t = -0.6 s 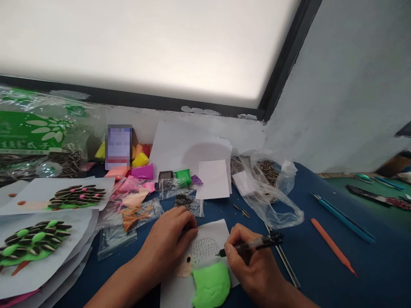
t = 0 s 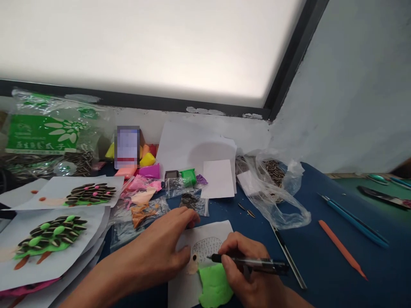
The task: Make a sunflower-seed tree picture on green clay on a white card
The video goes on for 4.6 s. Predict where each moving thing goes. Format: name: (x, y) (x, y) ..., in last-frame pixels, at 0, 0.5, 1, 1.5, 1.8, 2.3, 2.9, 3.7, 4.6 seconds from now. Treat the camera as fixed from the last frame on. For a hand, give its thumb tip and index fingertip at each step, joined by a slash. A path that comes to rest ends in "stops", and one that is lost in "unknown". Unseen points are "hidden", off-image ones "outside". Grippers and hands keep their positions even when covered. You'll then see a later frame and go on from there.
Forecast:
black pen: (248, 264) (240, 265) (238, 266) (241, 259) (241, 257) (242, 256) (241, 254) (242, 254) (244, 251)
left hand: (179, 246)/(197, 230) (177, 277)/(194, 244) (178, 277)/(193, 249) (180, 280)/(194, 249) (179, 282)/(194, 249) (183, 279)/(194, 251) (180, 280)/(195, 250) stops
right hand: (223, 254)/(223, 264) (219, 261)/(226, 275) (217, 261)/(224, 275) (218, 256)/(226, 270) (220, 252)/(228, 266) (222, 252)/(230, 266) (221, 250)/(229, 264) (221, 251)/(230, 262) (223, 246)/(232, 259)

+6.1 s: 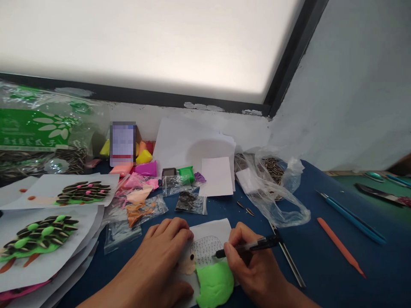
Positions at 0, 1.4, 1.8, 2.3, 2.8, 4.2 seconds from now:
black pen: (246, 248) (252, 242) (247, 246) (252, 243) stops
right hand: (227, 242)/(234, 256) (230, 237)/(240, 251) (227, 240)/(236, 254) (232, 238)/(241, 251) (230, 240)/(239, 252) (234, 238)/(241, 249)

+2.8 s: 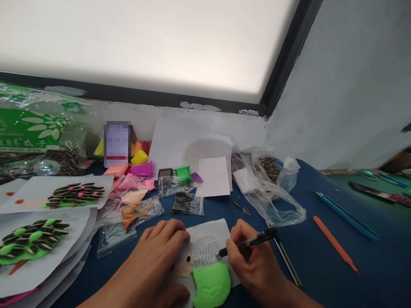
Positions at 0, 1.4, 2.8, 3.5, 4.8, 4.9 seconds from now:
black pen: (247, 243) (248, 241) (248, 242) (252, 232) (242, 233) (242, 233)
left hand: (173, 284)/(192, 250) (174, 284)/(190, 251) (174, 284)/(190, 250) (172, 287)/(192, 249) (180, 237)/(192, 233) (180, 237)/(192, 235)
right hand: (227, 241)/(236, 252) (230, 238)/(238, 249) (228, 242)/(238, 251) (238, 219)/(246, 237) (218, 304)/(221, 294) (217, 300)/(222, 299)

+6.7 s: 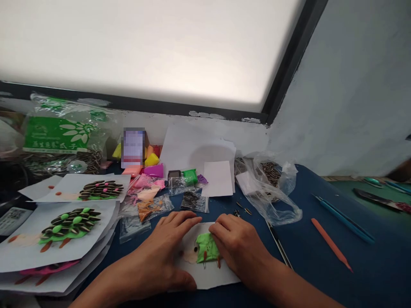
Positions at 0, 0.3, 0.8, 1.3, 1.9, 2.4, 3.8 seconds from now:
left hand: (188, 282)/(204, 222) (182, 272)/(206, 227) (183, 274)/(206, 237) (184, 273)/(209, 239) (184, 275)/(208, 240) (185, 260)/(207, 242) (180, 255)/(209, 250)
right hand: (216, 232)/(212, 237) (217, 234)/(213, 241) (218, 250)/(209, 252) (215, 258)/(208, 262) (208, 255)/(206, 259) (208, 255)/(204, 258) (211, 256)/(208, 265)

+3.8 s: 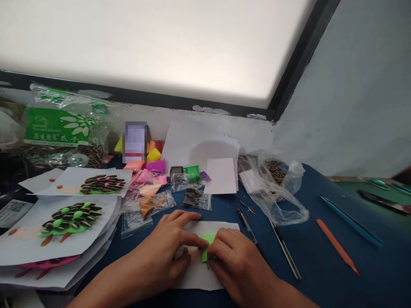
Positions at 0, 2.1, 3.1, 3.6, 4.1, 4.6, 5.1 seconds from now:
right hand: (213, 255)/(210, 264) (213, 283)/(208, 269) unknown

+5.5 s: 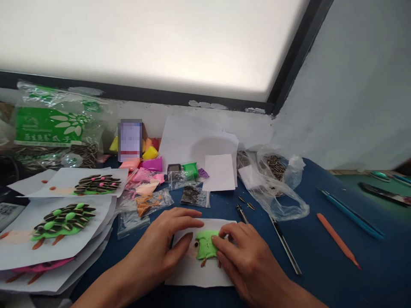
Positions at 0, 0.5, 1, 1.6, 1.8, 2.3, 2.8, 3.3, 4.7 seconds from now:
left hand: (189, 236)/(206, 225) (187, 276)/(209, 226) (186, 277)/(215, 258) (183, 276)/(207, 262) (184, 276)/(209, 258) (179, 277)/(211, 232) (180, 276)/(211, 232) (183, 277)/(208, 263) (182, 278)/(208, 265)
right hand: (221, 247)/(212, 246) (224, 265)/(212, 268) (206, 286)/(200, 271) (206, 285)/(204, 271) (206, 285)/(203, 271) (209, 295)/(203, 264) (205, 291)/(200, 268) (206, 287)/(204, 270) (204, 292)/(202, 270)

